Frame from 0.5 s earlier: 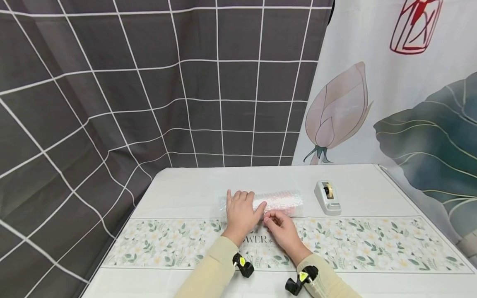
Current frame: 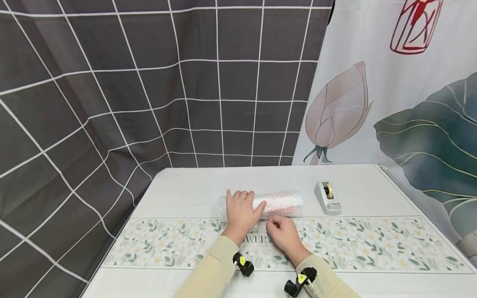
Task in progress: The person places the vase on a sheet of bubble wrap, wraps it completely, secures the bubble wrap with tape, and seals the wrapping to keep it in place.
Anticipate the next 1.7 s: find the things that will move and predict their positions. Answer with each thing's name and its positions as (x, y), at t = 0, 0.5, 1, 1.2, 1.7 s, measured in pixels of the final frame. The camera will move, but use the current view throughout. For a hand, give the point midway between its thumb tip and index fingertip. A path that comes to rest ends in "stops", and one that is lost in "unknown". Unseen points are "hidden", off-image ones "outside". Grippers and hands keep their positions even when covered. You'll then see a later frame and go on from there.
right hand: (273, 228) (269, 216) (272, 220) (271, 216) (272, 212)

